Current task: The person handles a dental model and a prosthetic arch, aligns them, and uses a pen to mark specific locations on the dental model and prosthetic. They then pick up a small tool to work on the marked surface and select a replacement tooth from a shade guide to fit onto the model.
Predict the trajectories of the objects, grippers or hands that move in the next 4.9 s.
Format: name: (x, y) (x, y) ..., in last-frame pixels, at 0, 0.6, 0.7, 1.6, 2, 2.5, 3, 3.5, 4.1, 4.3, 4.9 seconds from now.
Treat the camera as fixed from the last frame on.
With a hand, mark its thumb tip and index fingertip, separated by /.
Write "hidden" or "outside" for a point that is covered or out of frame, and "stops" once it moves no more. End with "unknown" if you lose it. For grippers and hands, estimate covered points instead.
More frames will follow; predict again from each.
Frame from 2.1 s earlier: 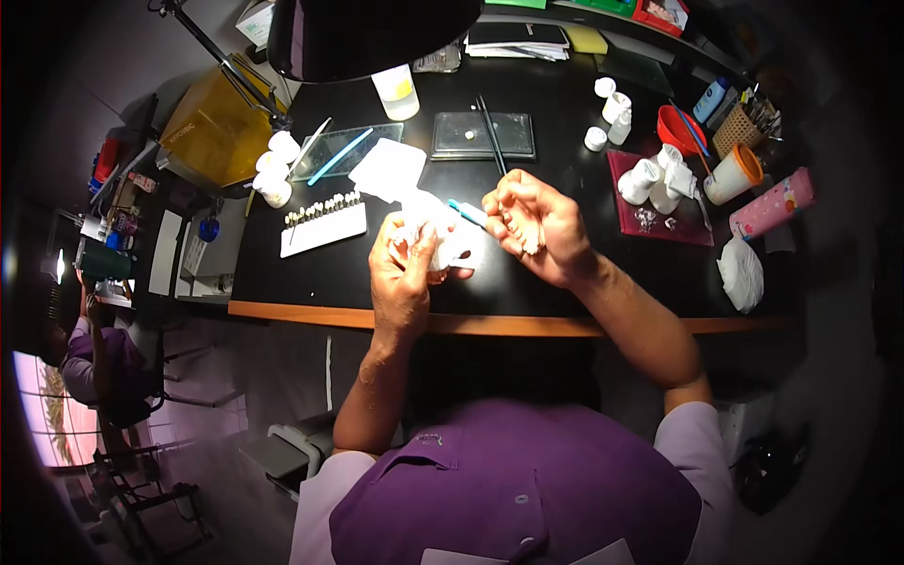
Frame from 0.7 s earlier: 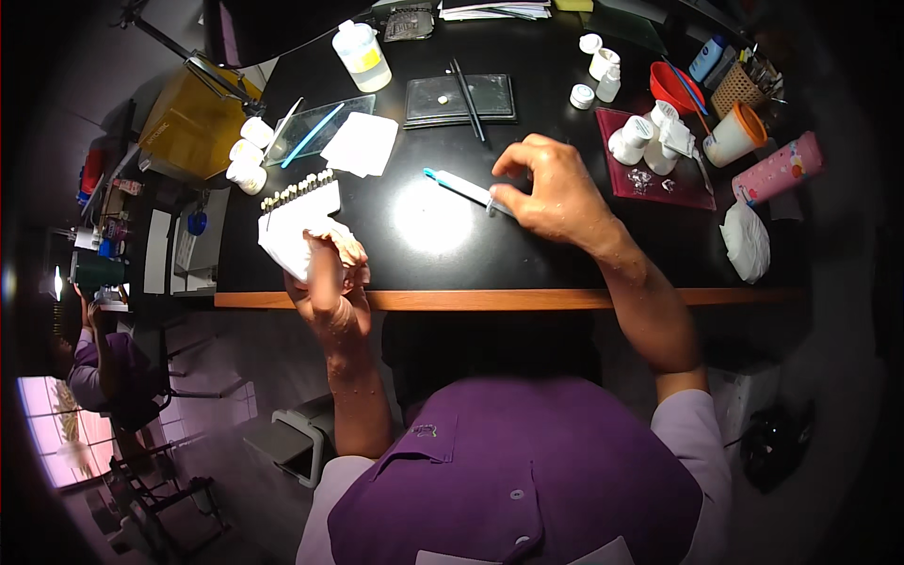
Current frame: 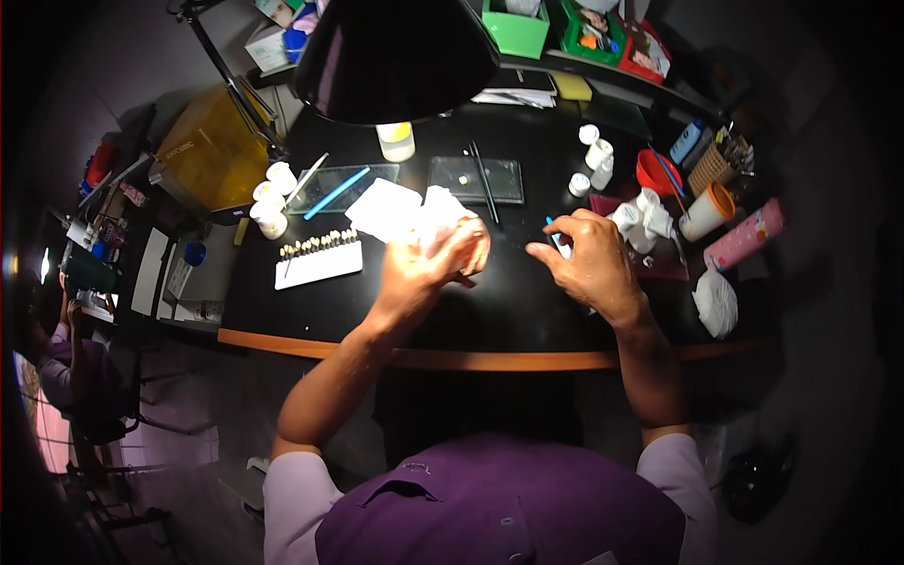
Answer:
crumpled white tissue: (441, 215) (468, 209) (466, 211) (473, 222) (486, 230) (476, 223) (485, 223) (477, 226) (481, 234) (481, 248) (489, 235)
small partial dental arch model: (476, 243) (496, 231) (500, 231) (499, 232) (501, 237) (504, 226) (503, 234) (513, 232) (527, 232) (507, 243) (509, 240)
pink full dental model: hidden hidden (453, 251) hidden hidden hidden hidden (467, 261) (472, 265) (477, 278) (474, 277)
left hand: (476, 224)/(479, 231) (467, 192)/(488, 211) (454, 184)/(483, 208) (470, 206)/(479, 226) (480, 228)/(480, 228) (476, 210)/(483, 220) (488, 220)/(491, 211) (480, 211)/(487, 221) (481, 213)/(490, 224) (491, 224)/(500, 232) (497, 232)/(489, 242)
right hand: (534, 244)/(551, 227) (496, 226)/(499, 225) (498, 226)/(501, 224) (499, 228)/(501, 220) (494, 232)/(502, 225) (510, 218)/(495, 220) (510, 227)/(486, 222) (511, 223)/(494, 197) (535, 225)/(526, 205) (519, 239)/(511, 219) (512, 237)/(508, 212)

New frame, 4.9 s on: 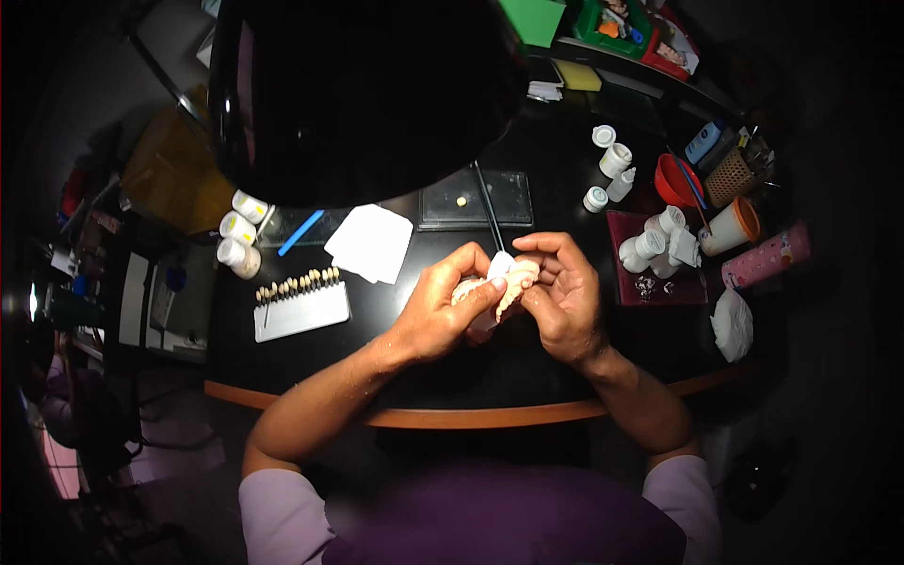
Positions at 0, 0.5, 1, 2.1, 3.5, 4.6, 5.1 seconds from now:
crumpled white tissue: (493, 277) (469, 315) (475, 304) (472, 286) (464, 292) (483, 283) (484, 286)
small partial dental arch model: (517, 282) (486, 302) (488, 297) (491, 282) (472, 289) (497, 270) (505, 256)
pink full dental model: (477, 328) (457, 331) (465, 327) (468, 319) hidden (463, 298) (464, 297)
left hand: (502, 275)/(492, 283) (473, 276)/(481, 292) (465, 243)/(487, 241) (443, 221)/(490, 229) (470, 318)/(462, 244) (471, 241)/(483, 235) (471, 246)/(481, 245)
right hand: (520, 279)/(515, 249) (498, 296)/(495, 267) (504, 297)/(499, 279) (501, 281)/(504, 268) (479, 310)/(477, 299) (503, 285)/(496, 244) (517, 260)/(501, 241)

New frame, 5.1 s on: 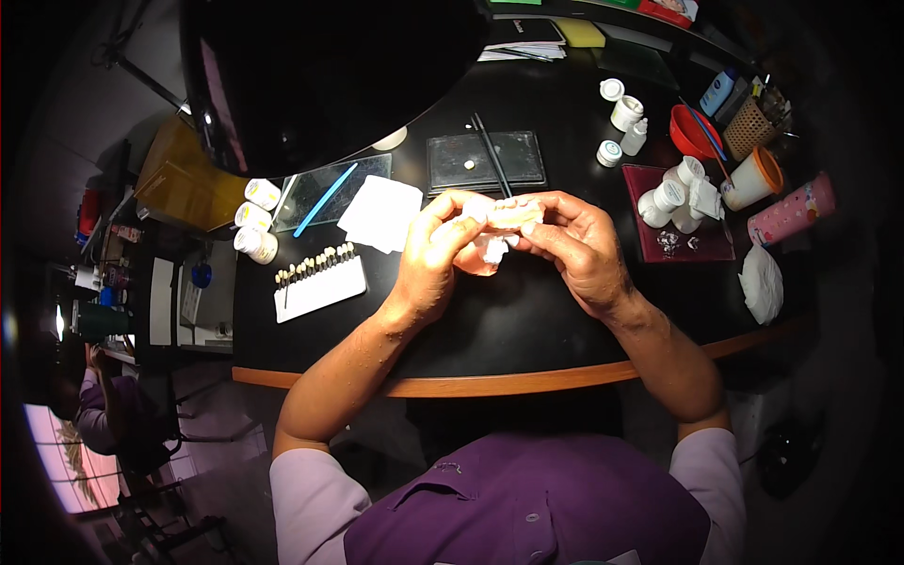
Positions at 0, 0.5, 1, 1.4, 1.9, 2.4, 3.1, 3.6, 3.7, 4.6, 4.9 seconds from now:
crumpled white tissue: (492, 244) (487, 281) (514, 309) (506, 305) (512, 300) stops
small partial dental arch model: (514, 215) (525, 249) (529, 233) (513, 229) (484, 237) (467, 207) (516, 228) (510, 221) (500, 211) stops
pink full dental model: (473, 258) (461, 289) (492, 288) (475, 294) (473, 303) stops
left hand: (477, 206)/(489, 206) (481, 256)/(489, 253) (507, 294)/(512, 274) (492, 286)/(497, 265) (484, 246)/(484, 219) (471, 214)/(459, 192) (506, 235)/(498, 216) (508, 227)/(481, 231) (498, 214)/(490, 193) (506, 226)/(497, 194) (509, 230)/(497, 200)
right hand: (526, 218)/(509, 200) (541, 218)/(516, 233) (548, 207)/(518, 214) (533, 211)/(505, 207) (499, 250)/(492, 221) (516, 284)/(512, 261) (544, 54)/(552, 42) (541, 34)/(546, 18) (539, 28)/(544, 12) (699, 126)/(651, 124) (684, 119)/(619, 112)

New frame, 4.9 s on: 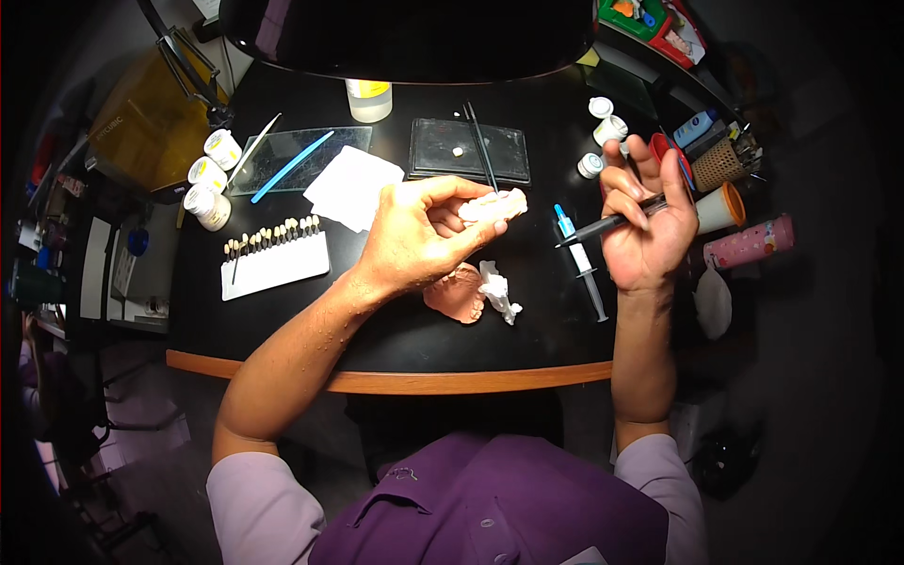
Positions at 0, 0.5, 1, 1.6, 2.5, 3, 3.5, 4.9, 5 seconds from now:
black pen: (614, 220) (601, 192) (576, 257) (569, 259) (570, 259) (570, 259) (574, 258) (588, 225) (587, 225)
right hand: (684, 151)/(631, 132) (582, 177)/(576, 166) (528, 230)/(533, 217) (517, 230)/(526, 221) unknown

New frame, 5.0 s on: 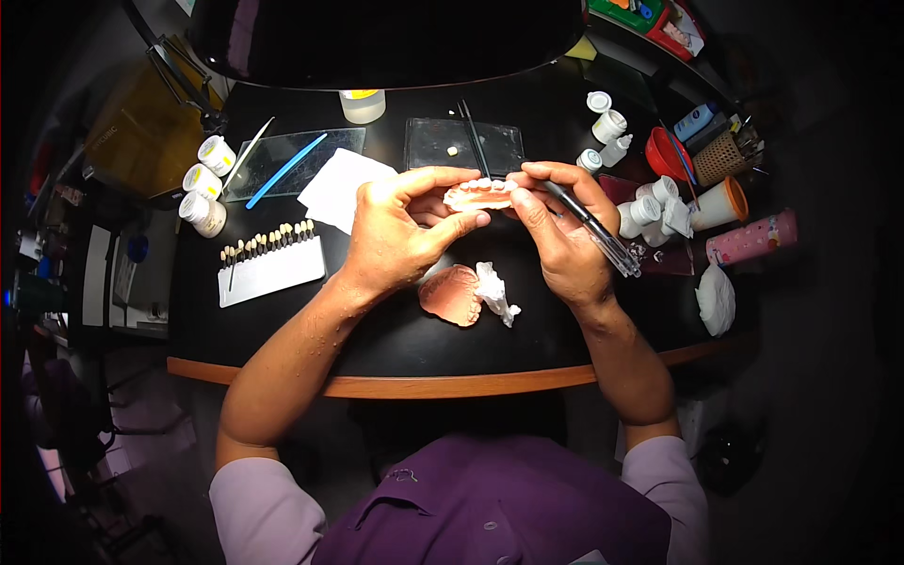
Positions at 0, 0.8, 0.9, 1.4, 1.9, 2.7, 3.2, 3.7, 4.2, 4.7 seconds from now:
small partial dental arch model: (480, 195) (482, 185) (482, 183) (484, 183) (482, 190) (487, 212) stops
black pen: (589, 225) (585, 230) (583, 231) (576, 230) (599, 242) (573, 293) stops
left hand: (482, 215)/(476, 174) (466, 192)/(462, 143) (464, 190)/(457, 142) (482, 223)/(480, 132) (483, 233)/(483, 142) (482, 253)/(482, 164) (483, 252)/(482, 165) unknown
right hand: (522, 187)/(524, 161) (505, 209)/(521, 174) (501, 211)/(521, 175) (492, 213)/(519, 175) (563, 205)/(550, 174) (511, 258)/(521, 250) (507, 257)/(520, 250) unknown

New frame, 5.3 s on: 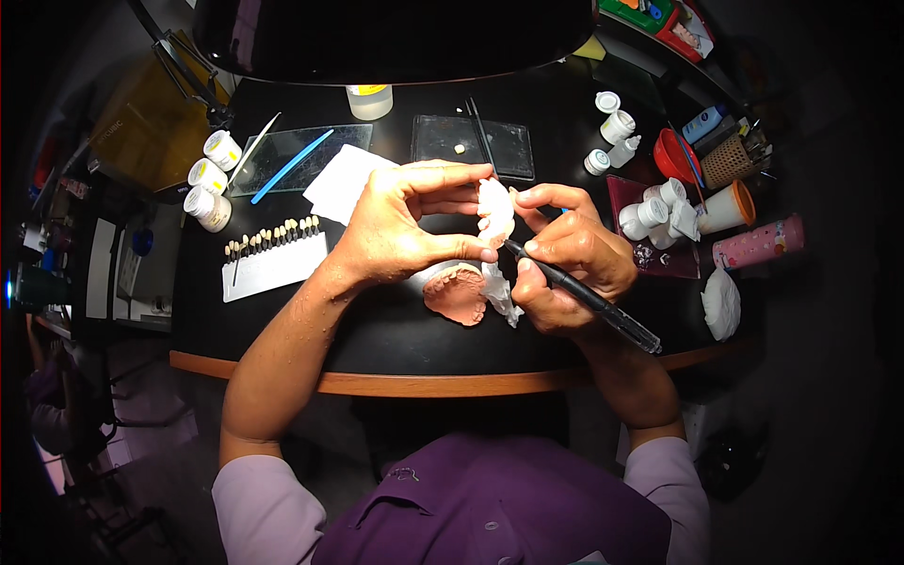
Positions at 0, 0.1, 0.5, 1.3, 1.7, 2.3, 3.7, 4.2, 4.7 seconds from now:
small partial dental arch model: (494, 213) (494, 213) (494, 213) (493, 213) (493, 213) (494, 212) (469, 171) (483, 212) (500, 221)
black pen: (582, 295) (582, 295) (581, 295) (581, 295) (580, 295) (575, 296) (614, 222) (580, 236) (587, 231)
right hand: (518, 255)/(531, 248) (517, 255)/(530, 247) (518, 254)/(532, 249) (517, 259)/(531, 254) (518, 257)/(530, 252) (509, 257)/(525, 248) (584, 168)/(572, 152) (508, 201)/(510, 179) (497, 214)/(511, 182)

